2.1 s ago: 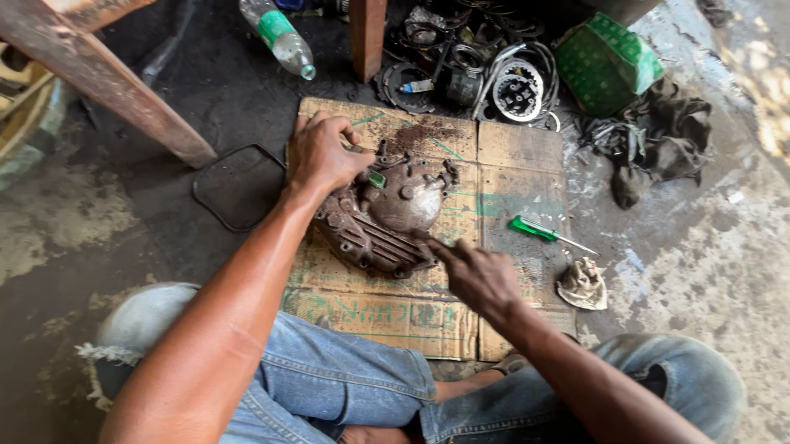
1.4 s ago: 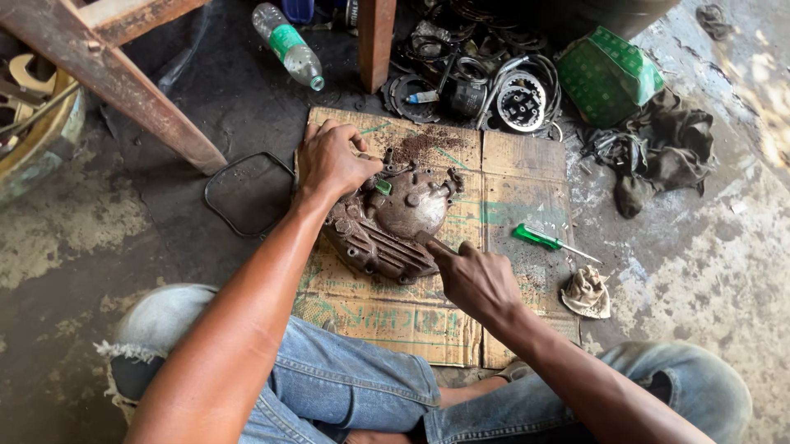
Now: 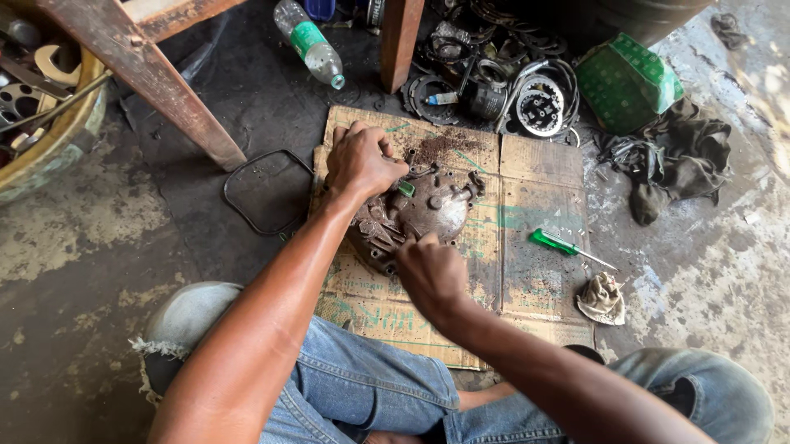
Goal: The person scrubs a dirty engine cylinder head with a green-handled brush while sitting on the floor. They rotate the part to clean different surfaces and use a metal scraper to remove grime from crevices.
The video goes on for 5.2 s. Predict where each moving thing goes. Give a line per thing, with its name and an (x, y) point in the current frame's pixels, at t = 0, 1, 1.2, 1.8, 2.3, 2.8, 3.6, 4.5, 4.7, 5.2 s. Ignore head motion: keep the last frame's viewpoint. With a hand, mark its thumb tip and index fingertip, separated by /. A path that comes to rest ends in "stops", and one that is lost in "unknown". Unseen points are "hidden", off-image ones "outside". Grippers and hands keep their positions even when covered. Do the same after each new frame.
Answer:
left hand: (399, 170)/(385, 156) (409, 174)/(390, 162) (406, 175)/(391, 162) (405, 175)/(391, 169) (404, 174)/(388, 169) (406, 171)/(393, 163) stops
right hand: (421, 257)/(434, 254) (427, 273)/(436, 261) (425, 270)/(423, 239) (427, 264)/(430, 237) (427, 258)/(436, 252) (425, 256)/(425, 233) (430, 261)/(440, 237) (429, 254)/(438, 252) (428, 248)/(442, 254) (424, 257)/(450, 250)

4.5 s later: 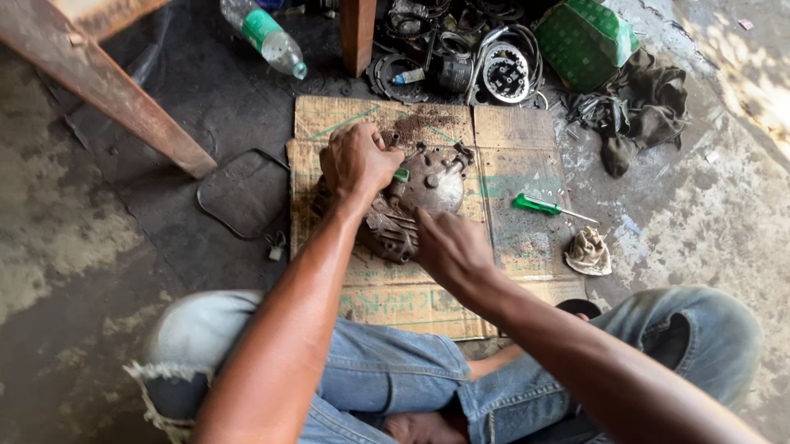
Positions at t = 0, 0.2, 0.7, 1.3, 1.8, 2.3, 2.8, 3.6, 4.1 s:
right hand: (426, 238)/(434, 234) (424, 232)/(438, 235) (422, 241)/(446, 231) (424, 225)/(428, 226) (415, 211)/(420, 211) (427, 217)/(441, 228) (442, 210)/(452, 222) (423, 215)/(437, 229) (440, 214)/(452, 218)

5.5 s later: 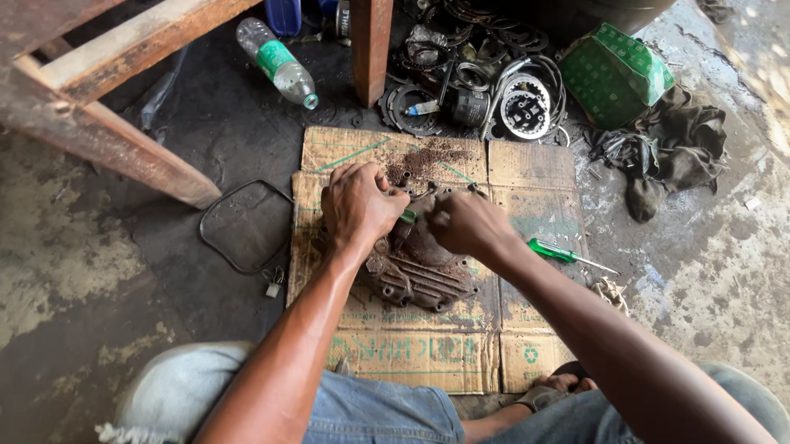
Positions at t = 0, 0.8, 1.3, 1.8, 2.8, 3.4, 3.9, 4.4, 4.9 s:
grimy metal engine cover: (405, 245) (409, 248) (408, 241) (391, 236) (393, 226) (404, 226) (408, 217) stops
flat metal scraper blade: hidden (466, 191) (484, 196) (475, 258) (464, 264) (440, 290) (454, 264) (457, 263) (448, 257)
left hand: (396, 194)/(380, 194) (389, 182)/(359, 173) (389, 173)/(365, 152) (406, 160)/(391, 110) (394, 241)/(326, 223) (400, 219)/(330, 171) (417, 247)/(385, 211) (409, 254)/(368, 188) (410, 245)/(369, 191)
right hand: (431, 215)/(442, 226) (471, 204)/(470, 196) (483, 207)/(484, 188) (475, 276)/(464, 266) (472, 269)/(462, 261) (439, 297)/(434, 282) (468, 270)/(451, 260) (473, 264)/(449, 252) (481, 264)/(458, 259)

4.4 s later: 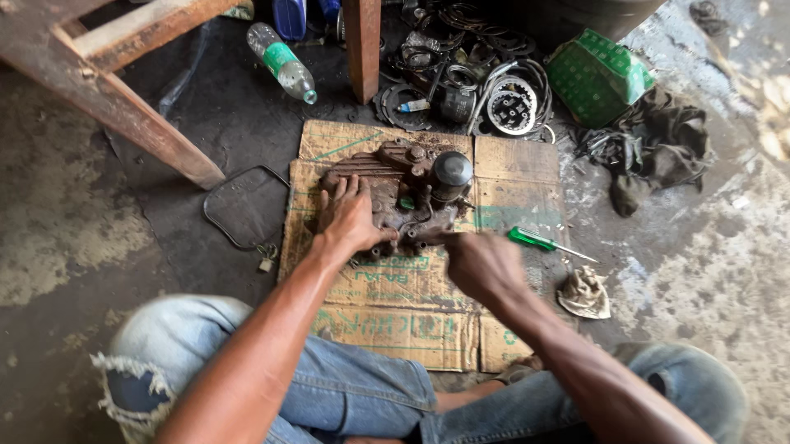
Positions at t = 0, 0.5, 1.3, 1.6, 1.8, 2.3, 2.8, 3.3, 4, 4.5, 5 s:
flat metal scraper blade: (436, 239) (428, 234) (441, 239) (436, 231) (432, 231) (450, 232) (427, 223) (446, 229) (434, 234) (438, 227) (432, 232)
right hand: (450, 240)/(430, 230) (458, 240)/(438, 238) (449, 235)/(444, 245) (452, 231)/(446, 239) (452, 233)/(445, 239) (456, 231)/(448, 236) (440, 230)/(440, 238) (439, 228)/(441, 232) (459, 230)/(459, 242) (445, 230)/(449, 235) (444, 230)/(453, 235)

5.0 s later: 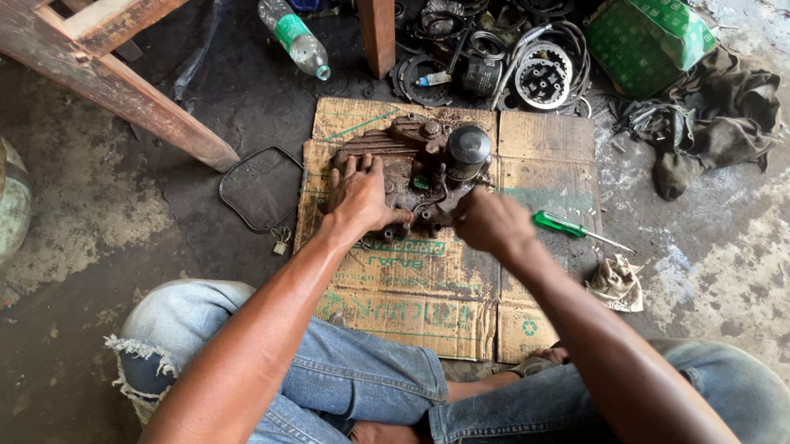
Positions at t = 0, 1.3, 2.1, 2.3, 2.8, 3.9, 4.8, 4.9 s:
flat metal scraper blade: (452, 212) (451, 212) (466, 205) (459, 199) (464, 206) (491, 191) (487, 190) (481, 185)
right hand: (465, 211)/(475, 215) (462, 216)/(465, 216) (477, 205)/(469, 210) (477, 206)/(477, 217) (476, 208)/(469, 210) (494, 196)/(487, 195) (490, 193)/(489, 195) (496, 193)/(498, 197)

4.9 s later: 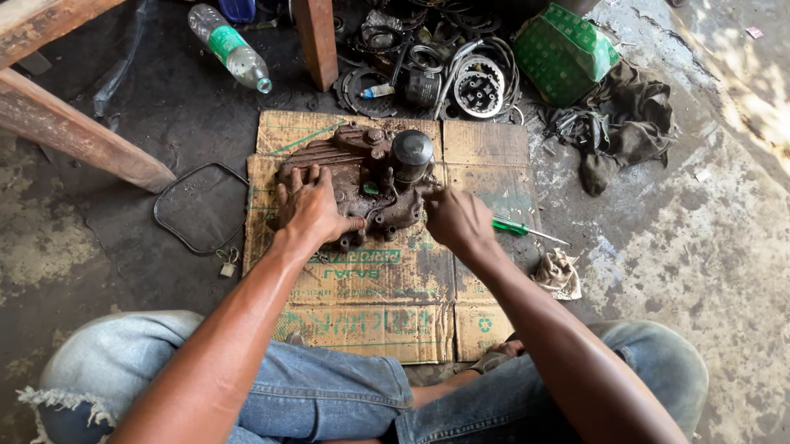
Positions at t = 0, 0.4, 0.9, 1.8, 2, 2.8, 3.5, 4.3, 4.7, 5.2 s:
grimy metal engine cover: (359, 186) (357, 183) (354, 183) (355, 184) (358, 186) (358, 187) (357, 185) (358, 184) (351, 183) (345, 205)
flat metal scraper blade: (428, 196) (417, 203) (395, 217) (399, 215) (417, 206) (404, 223) (400, 218) (408, 214) (444, 201) (457, 201)
left hand: (368, 226)/(322, 167) (367, 222)/(319, 164) (367, 219)/(313, 165) (370, 226)/(319, 167) (369, 225)/(320, 164) (367, 226)/(320, 169) (370, 223)/(320, 164) (369, 222)/(324, 167) (398, 198)/(390, 209) (358, 189)/(347, 199)
right hand: (443, 204)/(445, 207) (428, 211)/(426, 215) (420, 209)/(416, 223) (410, 218)/(412, 218) (417, 217)/(414, 221) (401, 220)/(399, 216) (405, 221)/(396, 217) (421, 212)/(411, 203) (443, 209)/(443, 199) (462, 219)/(456, 188)

